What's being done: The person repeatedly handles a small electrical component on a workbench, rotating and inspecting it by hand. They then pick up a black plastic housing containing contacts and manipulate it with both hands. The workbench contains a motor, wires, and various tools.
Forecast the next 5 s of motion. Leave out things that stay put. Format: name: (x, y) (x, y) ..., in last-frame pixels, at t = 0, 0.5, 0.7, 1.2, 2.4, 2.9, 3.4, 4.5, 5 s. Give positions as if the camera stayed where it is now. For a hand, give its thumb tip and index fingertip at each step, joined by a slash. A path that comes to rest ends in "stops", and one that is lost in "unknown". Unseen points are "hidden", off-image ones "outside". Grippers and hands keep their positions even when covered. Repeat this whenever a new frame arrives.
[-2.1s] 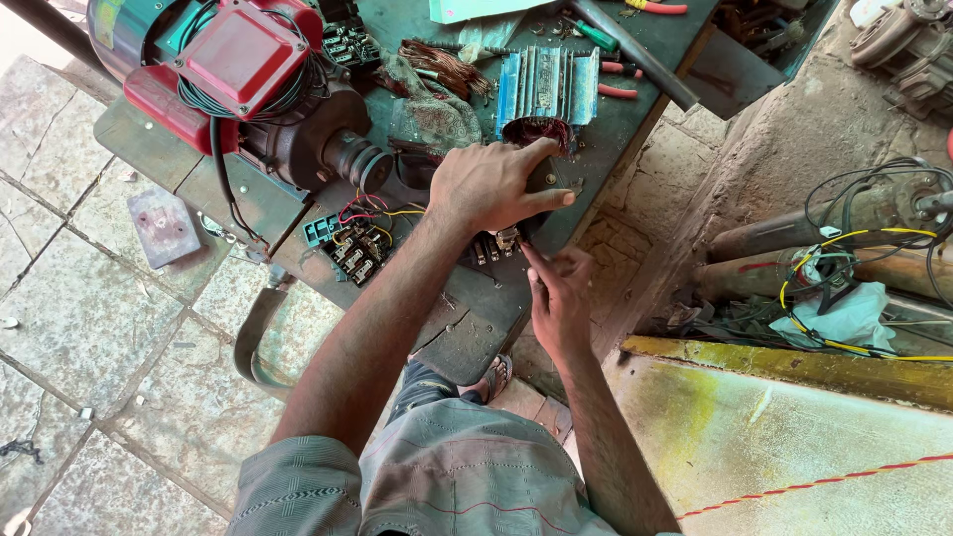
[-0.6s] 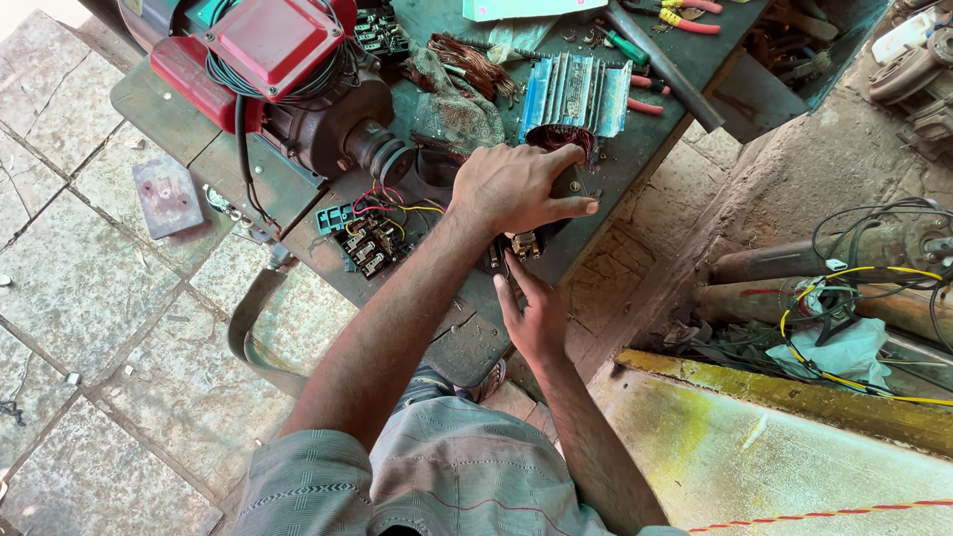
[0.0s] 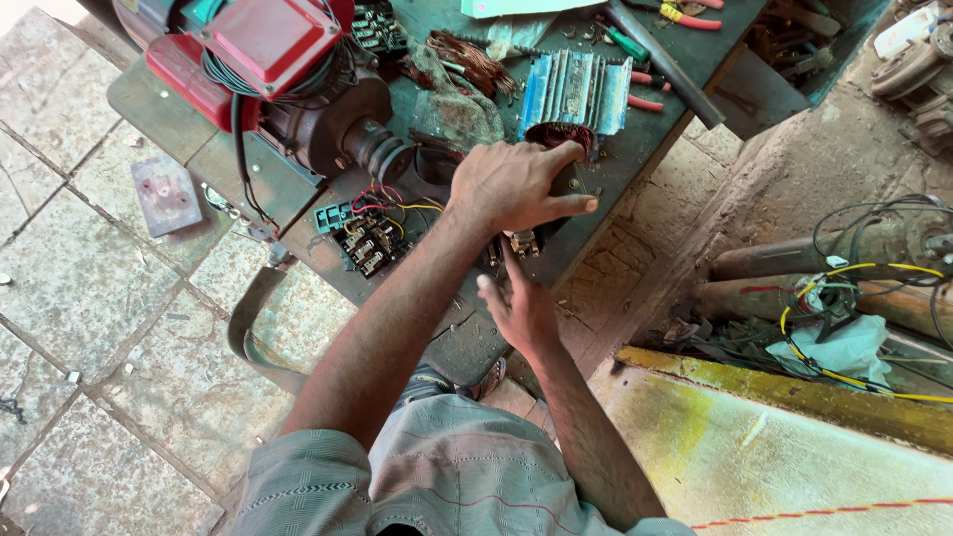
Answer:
left hand: (594, 210)/(571, 158) (595, 210)/(574, 155) (596, 208)/(570, 159) (599, 205)/(580, 149) (600, 212)/(581, 153) (600, 212)/(578, 158) (598, 208)/(578, 154) (605, 208)/(586, 143) (601, 208)/(583, 146)
right hand: (481, 281)/(503, 238) (475, 310)/(508, 241) (476, 304)/(507, 243) (474, 291)/(508, 230) stops

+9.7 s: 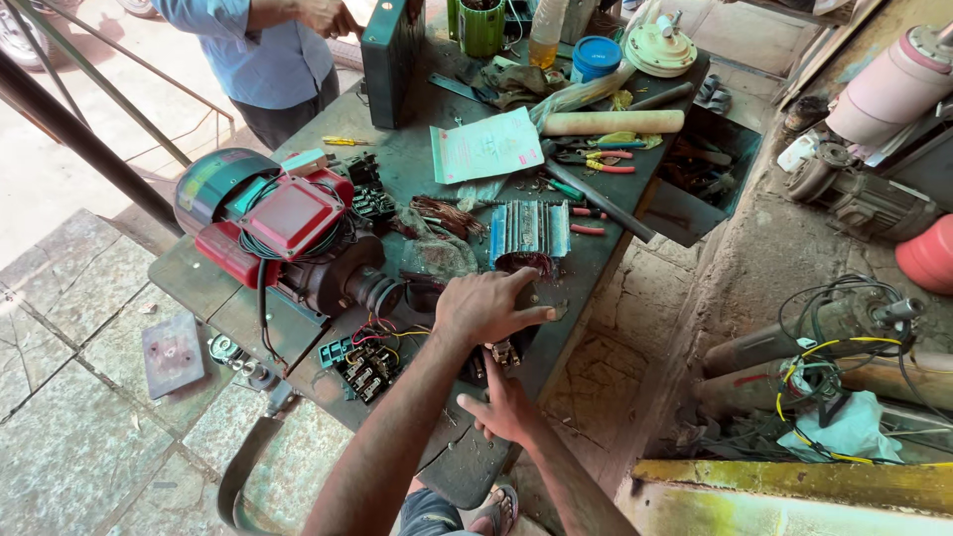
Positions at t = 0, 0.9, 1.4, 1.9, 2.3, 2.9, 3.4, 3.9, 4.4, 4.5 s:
right hand: (464, 410)/(488, 349) (463, 408)/(488, 348) (462, 405)/(484, 347) (484, 389)/(484, 357) (498, 401)/(493, 378) (478, 395)/(476, 369) (458, 425)/(477, 362) (456, 427)/(477, 362) (458, 427)/(478, 367) (457, 419)/(477, 360)

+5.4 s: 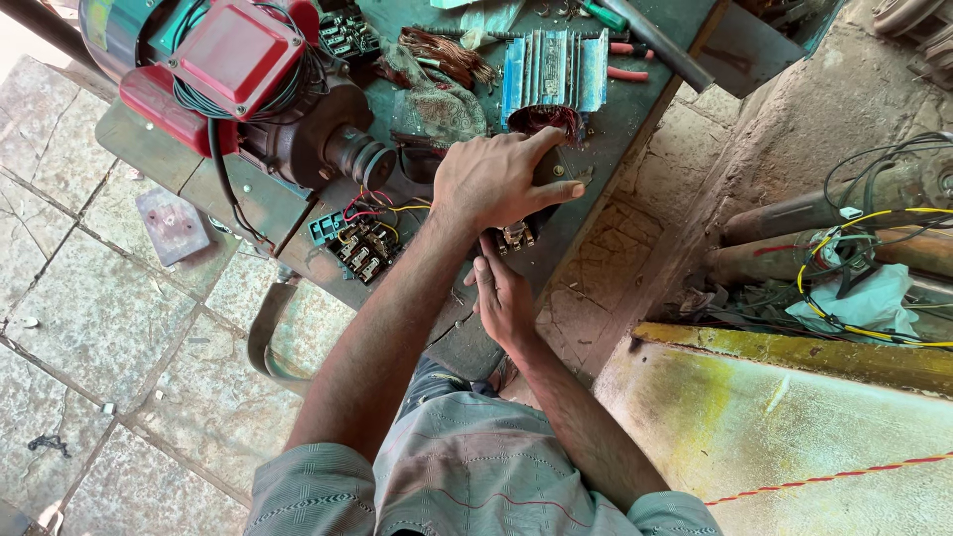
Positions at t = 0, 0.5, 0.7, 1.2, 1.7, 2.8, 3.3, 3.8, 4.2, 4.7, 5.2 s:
right hand: (479, 263)/(480, 233) (459, 289)/(484, 225) stops

